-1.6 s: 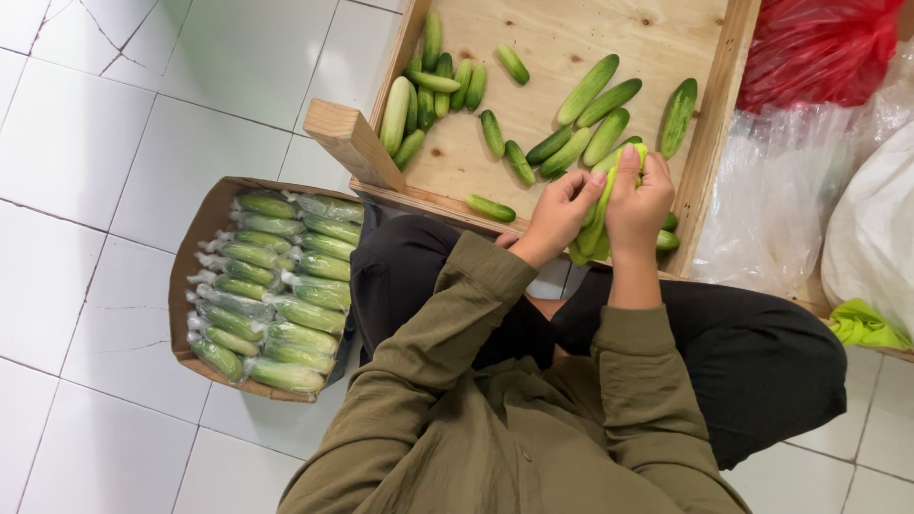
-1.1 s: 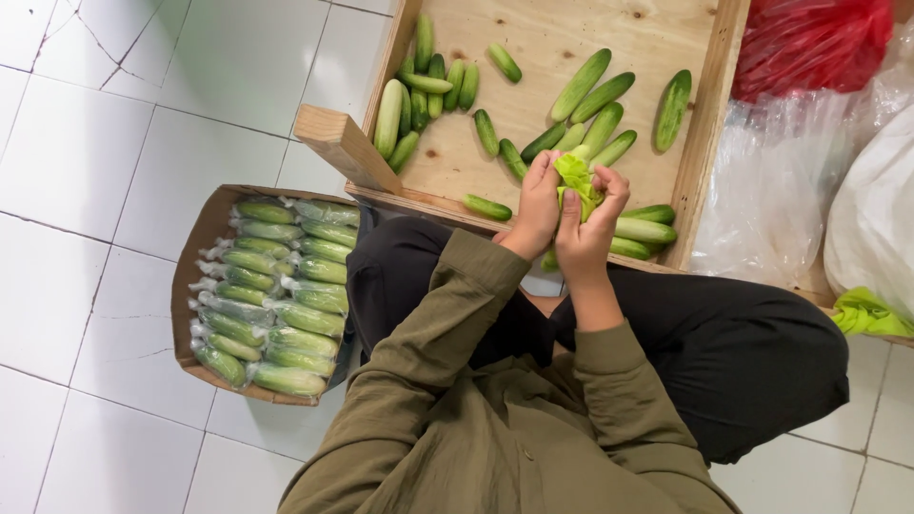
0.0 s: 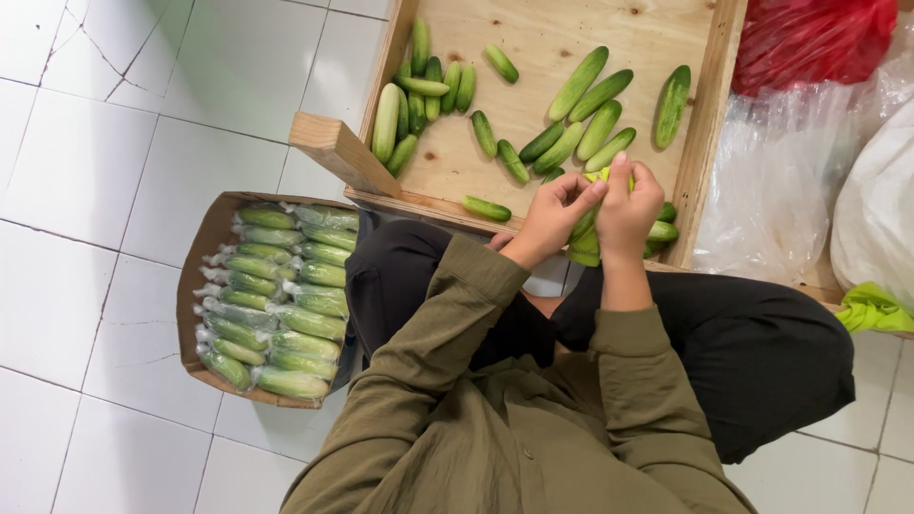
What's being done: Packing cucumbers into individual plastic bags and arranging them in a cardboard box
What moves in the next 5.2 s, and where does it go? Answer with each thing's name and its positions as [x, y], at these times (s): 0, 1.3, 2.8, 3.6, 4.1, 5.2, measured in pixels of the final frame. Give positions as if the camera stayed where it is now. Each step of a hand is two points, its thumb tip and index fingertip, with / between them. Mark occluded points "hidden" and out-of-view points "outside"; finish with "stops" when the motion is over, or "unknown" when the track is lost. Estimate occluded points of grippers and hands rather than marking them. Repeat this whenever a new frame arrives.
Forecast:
small green cucumber: [586, 218] [558, 185] [566, 209] [584, 224] [575, 191] [574, 215]
lime green cloth: [590, 228] [556, 213] [571, 205] [593, 238] [564, 228] [581, 235]
left hand: [602, 183]/[598, 196] [548, 158]/[551, 174] [561, 170]/[575, 167] [608, 190]/[605, 187] [565, 169]/[576, 174] [582, 162]/[585, 182]
right hand: [622, 157]/[608, 183] [558, 207]/[578, 170] [591, 159]/[586, 176] [621, 162]/[615, 182] [575, 195]/[601, 167] [609, 166]/[599, 173]

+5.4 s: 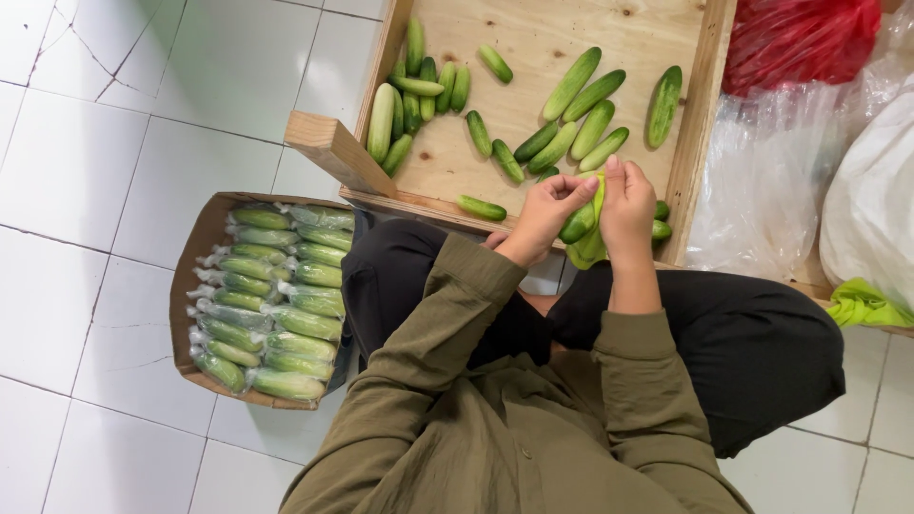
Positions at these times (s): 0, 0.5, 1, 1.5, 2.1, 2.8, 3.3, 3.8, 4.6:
small green cucumber: [578, 221] [567, 197] [583, 220] [575, 203] [585, 216] [594, 229] [574, 182] [591, 214] [581, 192]
lime green cloth: [590, 236] [565, 214] [593, 233] [573, 215] [585, 235] [592, 245] [576, 251] [610, 240] [578, 234]
left hand: [596, 178]/[591, 186] [571, 159]/[575, 174] [599, 177]/[595, 188] [585, 170]/[587, 182] [585, 178]/[590, 195] [600, 194]/[606, 195] [552, 158]/[574, 146] [590, 177]/[609, 180] [568, 169]/[582, 179]
right hand: [612, 160]/[607, 187] [580, 179]/[599, 153] [621, 162]/[619, 185] [591, 188]/[611, 161] [621, 171]/[597, 175] [626, 180]/[604, 188] [595, 196]/[595, 168] [650, 193]/[641, 189] [586, 200]/[593, 184]

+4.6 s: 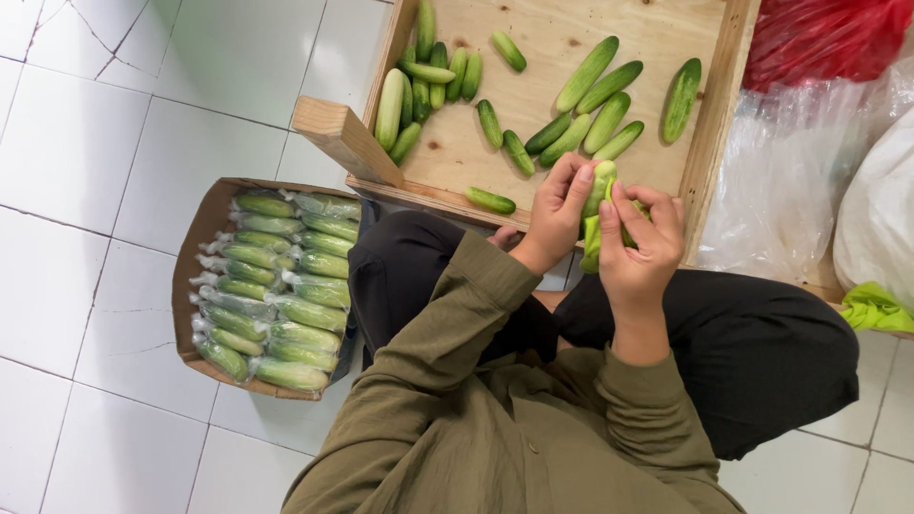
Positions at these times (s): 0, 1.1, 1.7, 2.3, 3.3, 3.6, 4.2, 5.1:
small green cucumber: [600, 190] [602, 193] [578, 186] [552, 174] [707, 252] [740, 287] [744, 281] [809, 288]
lime green cloth: [596, 234] [590, 229] [586, 194] [552, 239] [583, 250] stops
clear plastic bag: hidden hidden hidden hidden hidden hidden [790, 216] [869, 224]
left hand: [587, 166]/[601, 177] [589, 168]/[602, 183] [579, 157]/[589, 171] [552, 138]/[565, 156] [724, 197]/[733, 210] [764, 232]/[751, 213] [767, 218]/[763, 198] [782, 226]/[794, 221]
right hand: [605, 199]/[614, 182] [599, 192]/[602, 193] [581, 188]/[584, 185] [569, 198]/[566, 200] [718, 249]/[699, 250] [743, 282]/[726, 281] [751, 277]/[732, 267] [822, 274]/[804, 270]

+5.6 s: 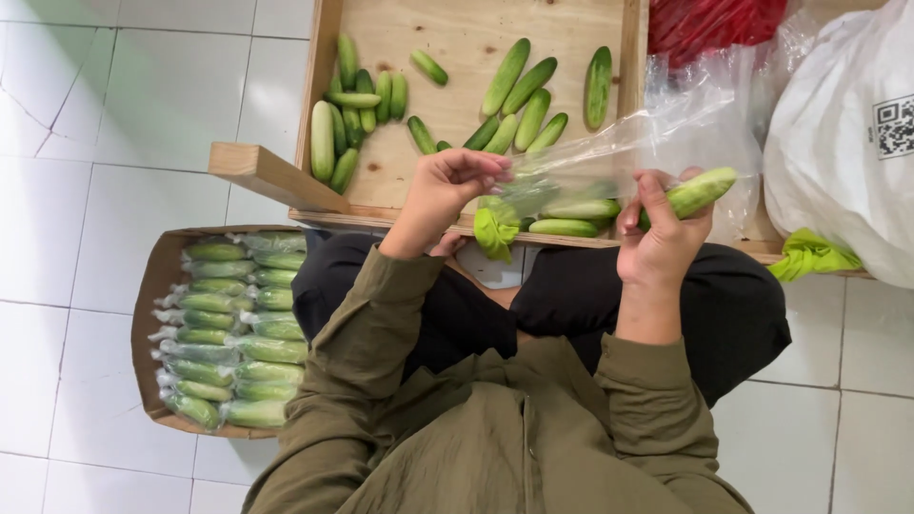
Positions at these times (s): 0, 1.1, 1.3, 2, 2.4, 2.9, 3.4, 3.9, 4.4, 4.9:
small green cucumber: [688, 197] [560, 196] [554, 192] [511, 196] [502, 197] [466, 199] [466, 204] [466, 208] [452, 188] [439, 178]
clear plastic bag: [593, 160] [487, 144] [486, 158] [456, 156] [445, 174] [488, 192] [504, 175] [490, 117] [479, 106] [474, 110]
left hand: [497, 181]/[499, 168] [480, 178]/[483, 161] [478, 168]/[478, 159] [485, 171]/[488, 164] [496, 179]/[498, 174] [487, 172]/[487, 162] [512, 204]/[515, 185] [486, 160]/[481, 177] [470, 142]/[455, 122] [451, 135]/[453, 139]
right hand: [645, 174]/[684, 179] [524, 182]/[549, 183] [513, 191]/[544, 179] [501, 207]/[527, 182] [500, 206]/[513, 182] [519, 184]/[517, 179] [540, 146]/[537, 139] [518, 174]/[519, 152] [507, 200]/[500, 200] [475, 207]/[479, 203]

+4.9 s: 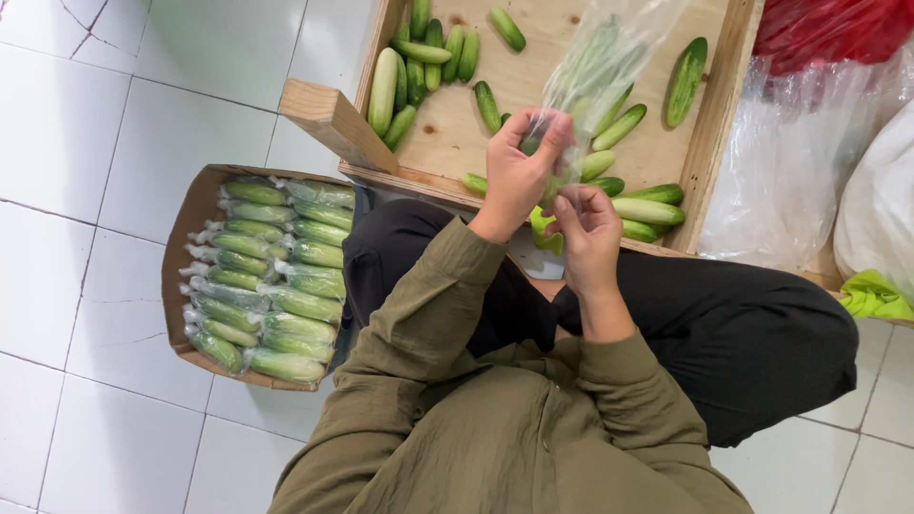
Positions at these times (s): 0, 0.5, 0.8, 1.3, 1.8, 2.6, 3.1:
small green cucumber: [543, 164] [560, 166] [543, 161] [538, 169] [557, 178] [557, 173] [563, 165]
clear plastic bag: [593, 93] [613, 90] [574, 95] [535, 98] [574, 103] [531, 86] [535, 84]
left hand: [570, 119]/[567, 123] [591, 137]/[585, 129] [570, 120]/[569, 128] [512, 104]/[543, 102] [594, 163]/[602, 113] [544, 112]/[565, 128] [560, 117]/[577, 125]
right hand: [561, 198]/[564, 195] [565, 198]/[579, 201] [563, 203]/[572, 200] [617, 196]/[601, 184] [583, 203]/[580, 192] [538, 210]/[547, 196] [559, 189]/[568, 187]

